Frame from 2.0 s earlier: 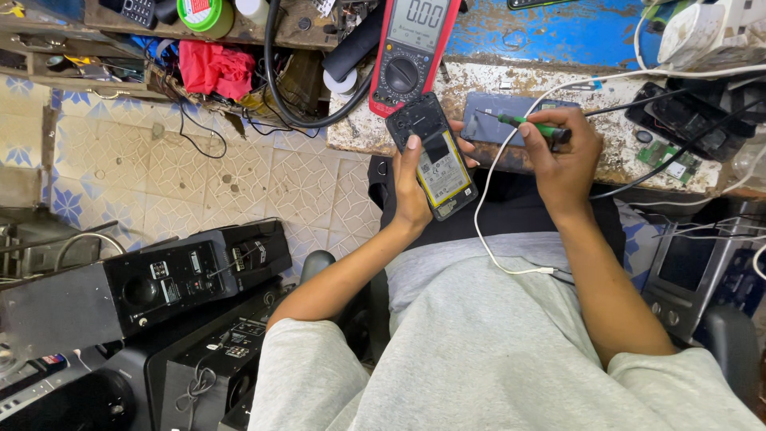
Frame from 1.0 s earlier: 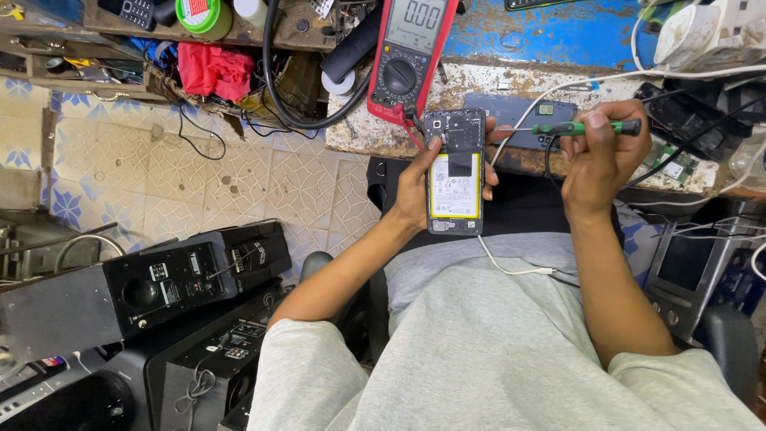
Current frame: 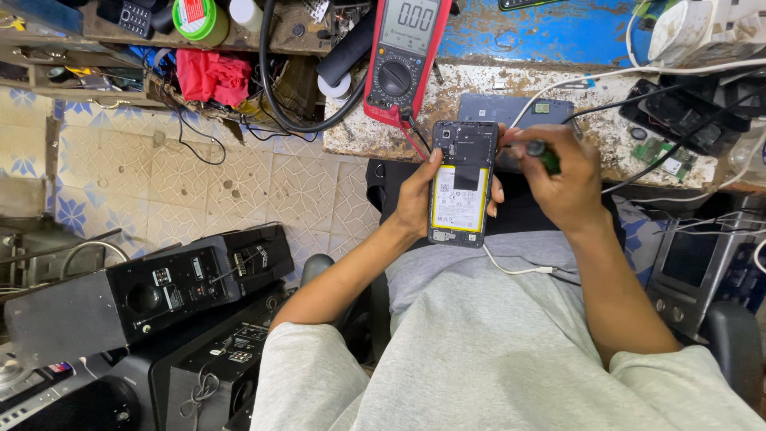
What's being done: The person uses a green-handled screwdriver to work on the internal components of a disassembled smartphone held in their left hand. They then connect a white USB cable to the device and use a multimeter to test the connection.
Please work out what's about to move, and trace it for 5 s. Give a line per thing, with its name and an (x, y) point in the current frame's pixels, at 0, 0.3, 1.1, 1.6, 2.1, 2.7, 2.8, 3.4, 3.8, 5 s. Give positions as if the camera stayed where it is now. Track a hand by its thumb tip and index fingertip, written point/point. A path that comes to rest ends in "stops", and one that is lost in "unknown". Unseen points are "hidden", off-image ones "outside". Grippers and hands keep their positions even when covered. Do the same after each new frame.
opened smartphone with exposed battery: (462, 183) (463, 188) (461, 190) (463, 183) (454, 152) (490, 134) (488, 133) (474, 127) stops
green-handled screwdriver: (545, 157) (538, 156) (535, 161) (517, 155) (574, 136) (573, 142) (575, 142) (571, 144) (541, 156) (525, 201)
left hand: (434, 149)/(504, 147) (444, 149)/(503, 170) (434, 145)/(503, 186) (437, 142)/(500, 176) (448, 113)/(435, 96) (479, 98)/(465, 76) (476, 94)/(460, 72) (530, 134)/(542, 110) (501, 161)/(507, 153) (477, 174)/(485, 177)
right hand: (516, 140)/(515, 134) (512, 142)/(506, 140) (509, 146)/(511, 141) (505, 139)/(502, 136) (557, 114)/(554, 114) (547, 123)/(549, 126) (549, 124)/(551, 125) (544, 130)/(544, 129) (507, 148)/(509, 151) (493, 172)/(491, 170)

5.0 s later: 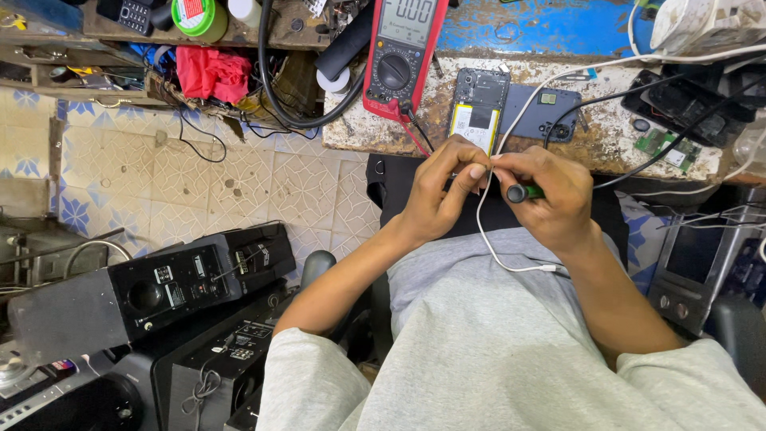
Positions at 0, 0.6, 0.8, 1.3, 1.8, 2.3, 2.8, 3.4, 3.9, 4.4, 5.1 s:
green-handled screwdriver: (528, 192) (521, 192) (519, 189) (522, 190) (549, 188) (529, 197) (522, 197) (524, 198) (536, 195) (543, 186) (533, 186)
left hand: (479, 165)/(487, 167) (488, 166)/(494, 163) (490, 165)/(495, 162) (496, 169)/(499, 166) (486, 169)/(498, 172) (488, 167)/(496, 168) (488, 169)/(494, 170) (490, 173)/(495, 171) stops
right hand: (495, 162)/(493, 161) (501, 157)/(500, 165) (505, 153)/(503, 164) (507, 161)/(506, 167) (521, 167)/(519, 161) (500, 164)/(499, 166) (502, 158)/(500, 167) (510, 160)/(505, 171) (514, 160)/(513, 167) (505, 170)/(504, 164) (497, 172)/(500, 168)

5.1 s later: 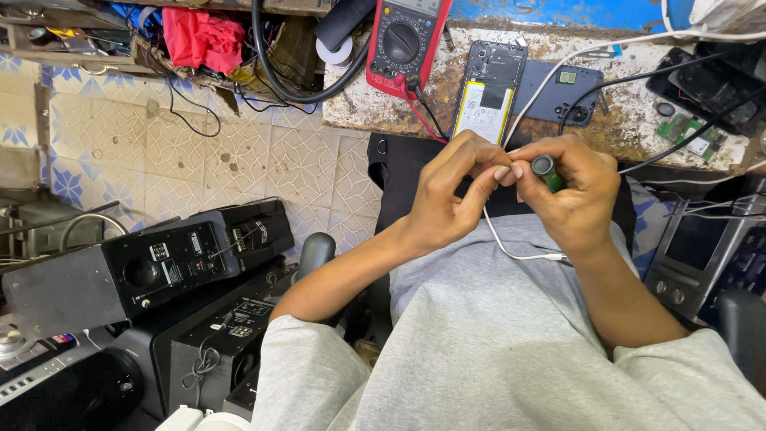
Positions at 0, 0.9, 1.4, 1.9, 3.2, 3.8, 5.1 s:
green-handled screwdriver: (551, 176) (542, 176) (533, 177) (535, 180) (582, 172) (546, 193) (578, 164)
right hand: (512, 159)/(515, 156) (506, 151)/(509, 150) (506, 152)/(512, 155) (516, 152)/(515, 159) (560, 148)/(569, 146) (518, 157)/(516, 158) (558, 137)/(566, 139)

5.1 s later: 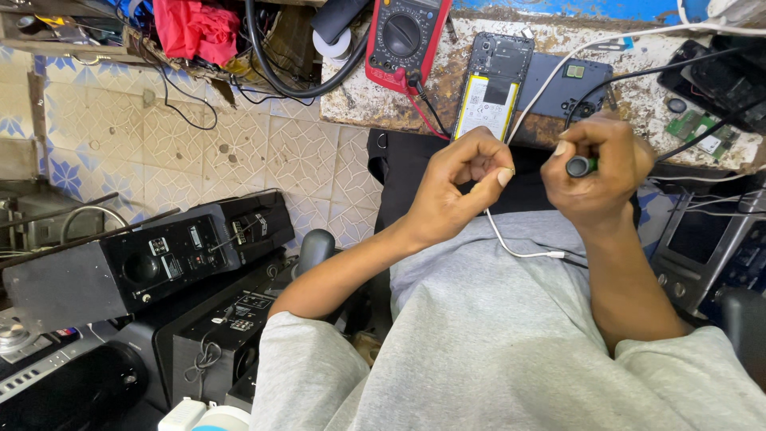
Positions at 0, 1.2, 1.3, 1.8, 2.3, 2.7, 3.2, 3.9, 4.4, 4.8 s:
green-handled screwdriver: (585, 165) (582, 222) (577, 213) (570, 205) (563, 197) (563, 194) (567, 193) (568, 172) (570, 158) (600, 131)
left hand: (509, 171)/(507, 174) (466, 172)/(465, 185) (468, 171)/(468, 187) (469, 166)/(465, 181) (470, 155)/(468, 175) (467, 151)/(466, 170) (471, 155)/(470, 175) (475, 145)/(472, 170) (477, 137)/(479, 161) (467, 119)/(476, 138)
right hand: (566, 137)/(573, 139) (615, 243)/(622, 210) (608, 227)/(618, 204) (590, 210)/(586, 200) (578, 203)/(584, 190) (583, 200)/(583, 187) (587, 198)/(582, 187) (584, 171)/(597, 158) (587, 155)/(597, 148) (635, 121)/(626, 119)

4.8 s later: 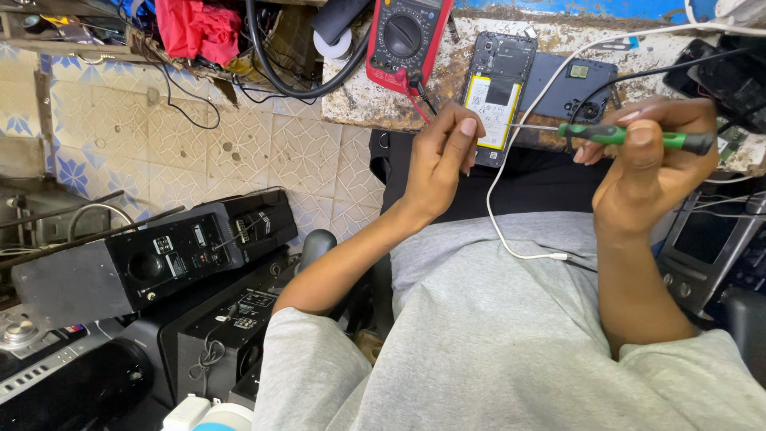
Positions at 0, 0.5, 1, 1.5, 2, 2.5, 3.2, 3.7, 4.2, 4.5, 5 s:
green-handled screwdriver: (604, 134) (627, 64) (593, 8) (593, 16) (592, 16) (592, 13) (583, 10) (592, 14) (593, 13) (583, 18) (592, 9)
left hand: (468, 122)/(477, 140) (525, 154)/(521, 79) (519, 149)/(512, 79) (520, 153)/(512, 80) stops
right hand: (640, 125)/(631, 121) (667, 44)/(657, 50) outside outside/(605, 5) outside/(607, 4) outside/(607, 3) outside/(593, 2) outside/(606, 5) outside/(606, 5) (585, 2)/(591, 7) (562, 0)/outside

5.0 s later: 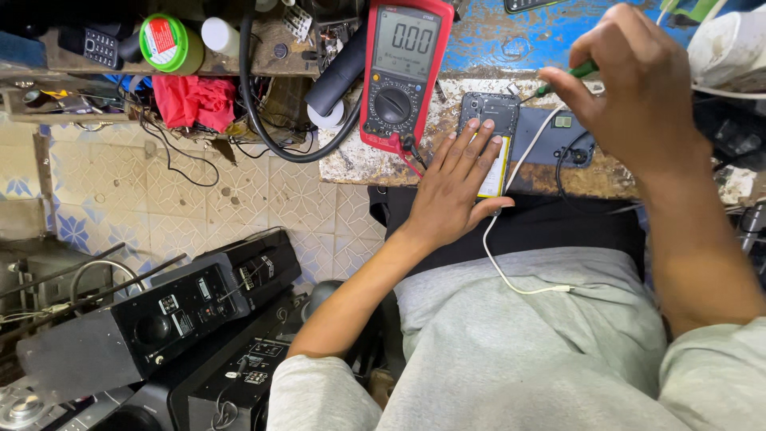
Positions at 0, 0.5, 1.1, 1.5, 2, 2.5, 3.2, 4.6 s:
green-handled screwdriver: (565, 77) (543, 93) (542, 93) (539, 94) (542, 93) (542, 90) (633, 185) outside
left hand: (515, 205)/(501, 139) (513, 203)/(501, 142) (514, 204)/(503, 144) (514, 203)/(503, 143) (515, 203)/(504, 143) (514, 203)/(504, 144) (520, 212)/(516, 148) (516, 212)/(513, 153)
right hand: (537, 69)/(587, 60) (579, 87)/(582, 89) (534, 86)/(581, 80) (529, 81)/(589, 81) (535, 83)/(587, 75) (543, 96)/(565, 78) (608, 167)/(597, 159) outside

